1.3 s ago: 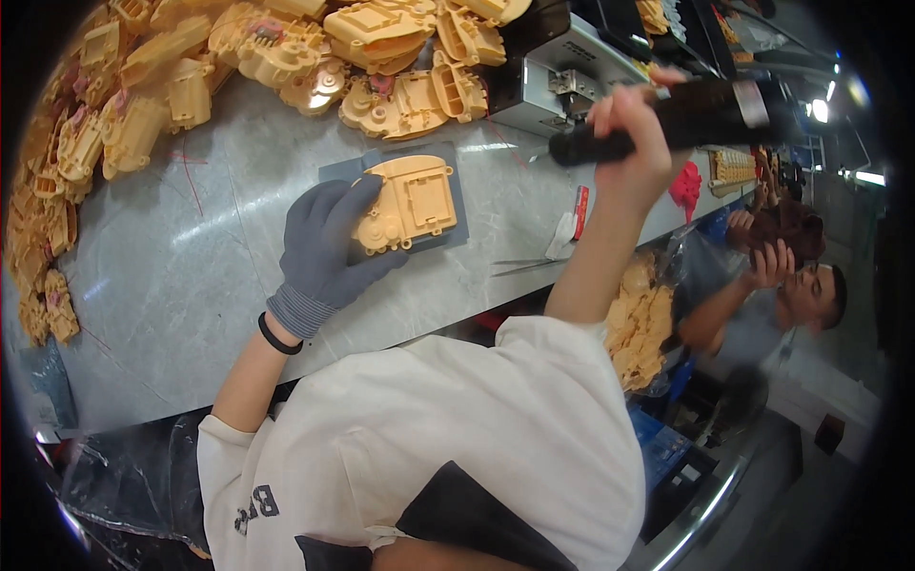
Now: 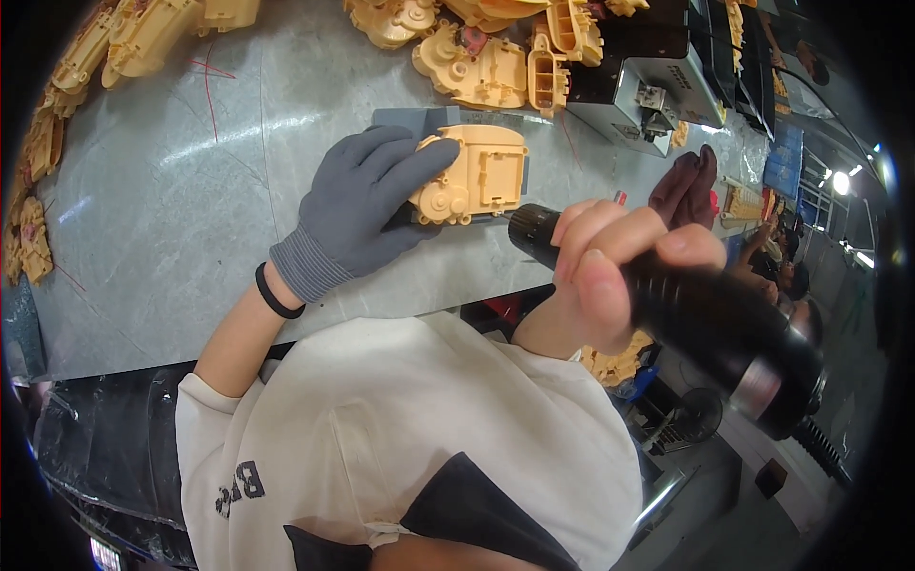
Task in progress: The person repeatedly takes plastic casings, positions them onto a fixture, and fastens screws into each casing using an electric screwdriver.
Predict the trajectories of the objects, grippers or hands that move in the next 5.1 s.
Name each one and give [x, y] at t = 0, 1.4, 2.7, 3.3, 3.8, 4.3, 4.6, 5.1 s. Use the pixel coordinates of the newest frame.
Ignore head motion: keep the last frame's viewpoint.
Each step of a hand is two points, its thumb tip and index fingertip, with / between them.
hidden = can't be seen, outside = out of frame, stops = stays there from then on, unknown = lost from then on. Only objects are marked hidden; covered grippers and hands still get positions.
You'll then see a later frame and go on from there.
black electric screwdriver: [679, 307] [764, 174] [636, 318] [759, 163] [730, 222] [687, 125] [701, 175] [670, 62]
left hand: [420, 227]/[451, 142] [425, 220]/[444, 144] [438, 224]/[456, 141] [426, 223]/[433, 142] [433, 218]/[432, 129] [433, 225]/[436, 135] [445, 220]/[461, 137] [453, 218]/[482, 128]
right hand: [582, 261]/[686, 240] [735, 129]/[761, 134] [483, 264]/[597, 206] [736, 120]/[764, 127] [618, 142]/[711, 71] [532, 66]/[624, 31] [551, 100]/[654, 6] [477, 59]/outside

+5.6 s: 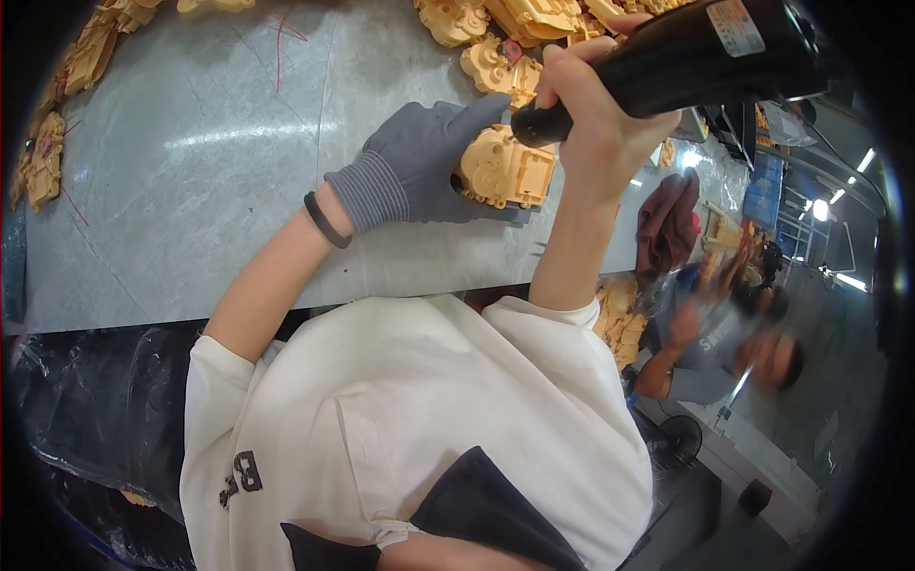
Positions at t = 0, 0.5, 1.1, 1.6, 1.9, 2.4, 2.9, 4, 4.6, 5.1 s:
black electric screwdriver: [665, 69] [686, 126] [678, 126] [704, 280] [696, 268] [687, 251] [675, 251] [732, 248] [723, 196] [698, 228]
yellow plastic casing: [508, 167] [510, 169] [510, 168] [536, 198] hidden hidden hidden hidden hidden hidden
yellow plastic casing: hidden hidden hidden hidden hidden hidden [476, 47] [507, 173] [501, 162] [499, 162]
left hand: [486, 204]/[504, 100] [499, 193]/[505, 108] [498, 159]/[494, 97] [473, 210]/[511, 158] unknown
right hand: [558, 55]/[603, 37] [604, 86]/[654, 49] [592, 88]/[644, 63] [732, 288]/[754, 268] [719, 271]/[744, 246] [704, 250]/[725, 227] [688, 241]/[707, 218] [736, 213]/[752, 211] [695, 165]/[727, 150] [642, 197]/[701, 151]

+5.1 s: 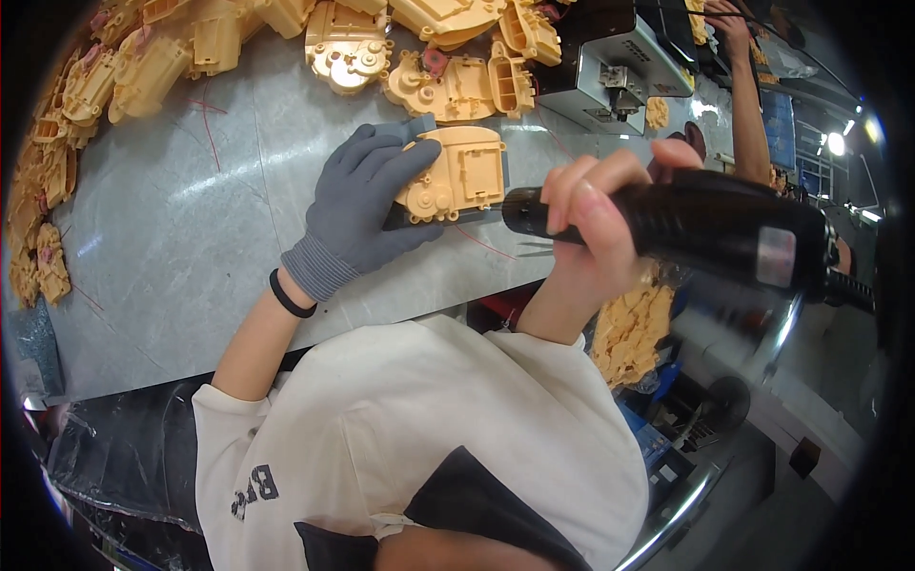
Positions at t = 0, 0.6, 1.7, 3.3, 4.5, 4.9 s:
black electric screwdriver: [672, 221] [665, 224] [645, 282] [717, 129] [620, 83] [628, 118]
left hand: [426, 224]/[435, 146] [429, 223]/[438, 141] [431, 223]/[437, 144] [428, 220]/[420, 135] [433, 224]/[423, 136] [442, 206]/[414, 122]
right hand: [590, 194]/[665, 116] [535, 188]/[616, 146] [529, 271]/[676, 185] [673, 99]/[710, 83] [453, 80]/[527, 31] [576, 91]/[608, 64]

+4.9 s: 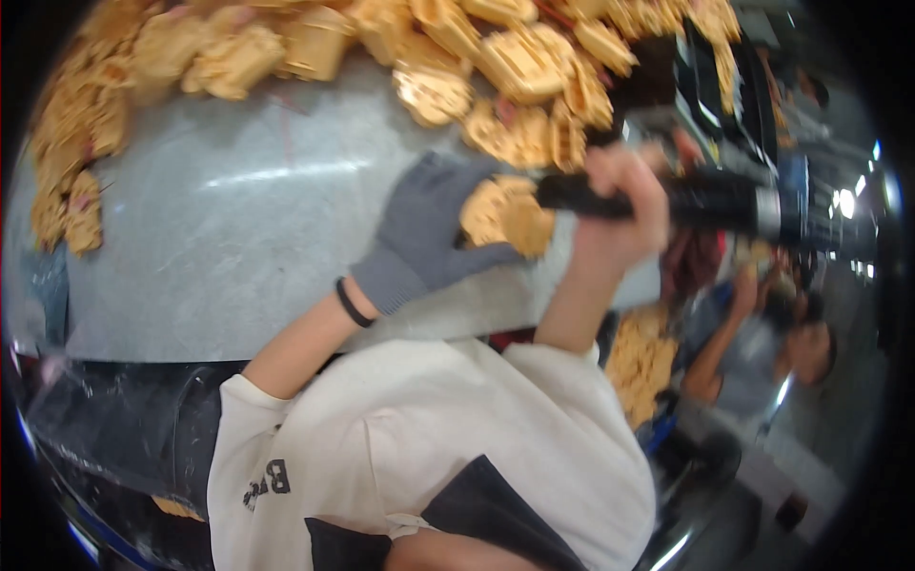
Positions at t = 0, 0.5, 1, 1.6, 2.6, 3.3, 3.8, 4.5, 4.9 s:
black electric screwdriver: [672, 201] [720, 286] [705, 277] [664, 283] [667, 292] [671, 299] [685, 305] [745, 208] [695, 316]
yellow plastic casing: [83, 211] [83, 211] [91, 191] [475, 225] [518, 231] [511, 231] [517, 230] [496, 227] [504, 221]
left hand: [501, 247]/[493, 169] [113, 339]/[110, 244] [102, 176]/[66, 185] [453, 256]/[507, 157] [498, 270]/[558, 203] [479, 263]/[529, 205] [487, 283]/[539, 212] [478, 263]/[493, 202] [478, 261]/[495, 193]
right hand: [637, 174]/[663, 154] [750, 288]/[757, 273] [723, 262]/[738, 241] [627, 247]/[664, 231] [643, 258]/[672, 248] [654, 265]/[679, 256] [677, 270]/[704, 265] [720, 182]/[747, 178] [647, 290]/[720, 256]

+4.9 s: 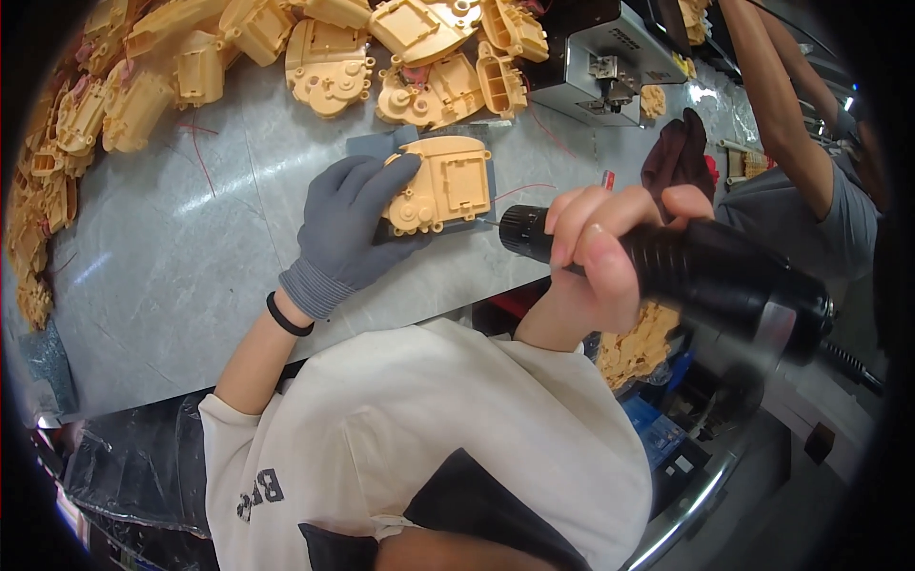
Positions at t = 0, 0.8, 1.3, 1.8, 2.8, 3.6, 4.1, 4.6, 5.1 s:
black electric screwdriver: [672, 268] [642, 250] [726, 228] [688, 274] [583, 318] [567, 252] [553, 208] [653, 263] [764, 179]
yellow plastic casing: [436, 184] [439, 189] [438, 188] [435, 187] [440, 177] [430, 178] [416, 177] [438, 185] [436, 187]
right hand: [598, 242]/[697, 181] [519, 218]/[614, 177] [693, 168]/[737, 139] [611, 227]/[716, 149] [413, 250]/[482, 197] [456, 298]/[498, 213] [392, 236]/[437, 170] [622, 251]/[673, 168] [752, 133]/[766, 127]

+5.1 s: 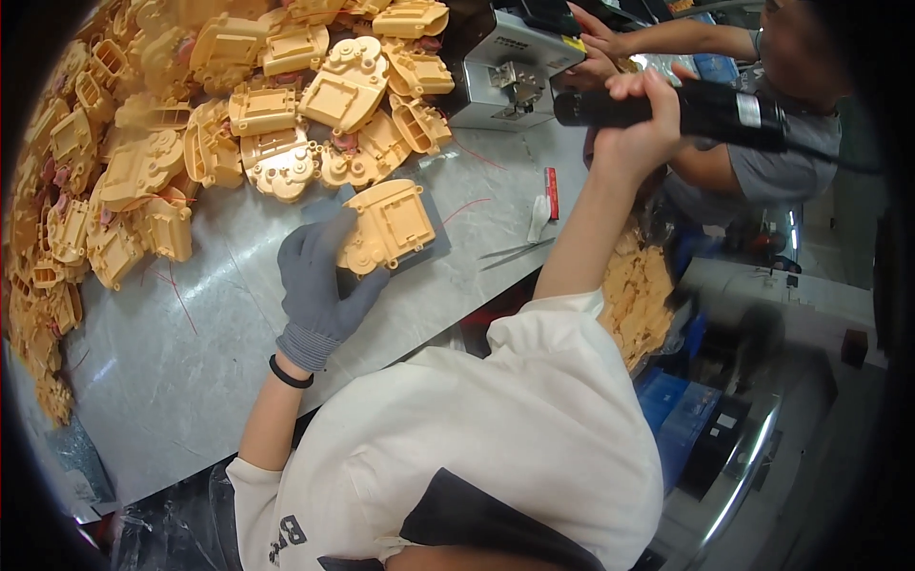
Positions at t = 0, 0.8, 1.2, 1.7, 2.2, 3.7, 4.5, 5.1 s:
black electric screwdriver: [675, 110] [513, 237] [501, 231] [471, 251] [441, 249] [475, 240] [457, 266] [451, 243]
left hand: [378, 273]/[349, 216] [386, 271]/[358, 207] [387, 270]/[359, 203] [389, 268]/[360, 204] [395, 266]/[360, 201] [388, 263]/[356, 198] [391, 263]/[361, 198] [398, 264]/[362, 197]
right hand: [646, 73]/[659, 61] [634, 310]/[452, 154] [636, 305]/[440, 183] [615, 331]/[413, 179] [361, 254]/[408, 190] [637, 273]/[415, 169] [375, 257]/[417, 178] [377, 244]/[397, 172]

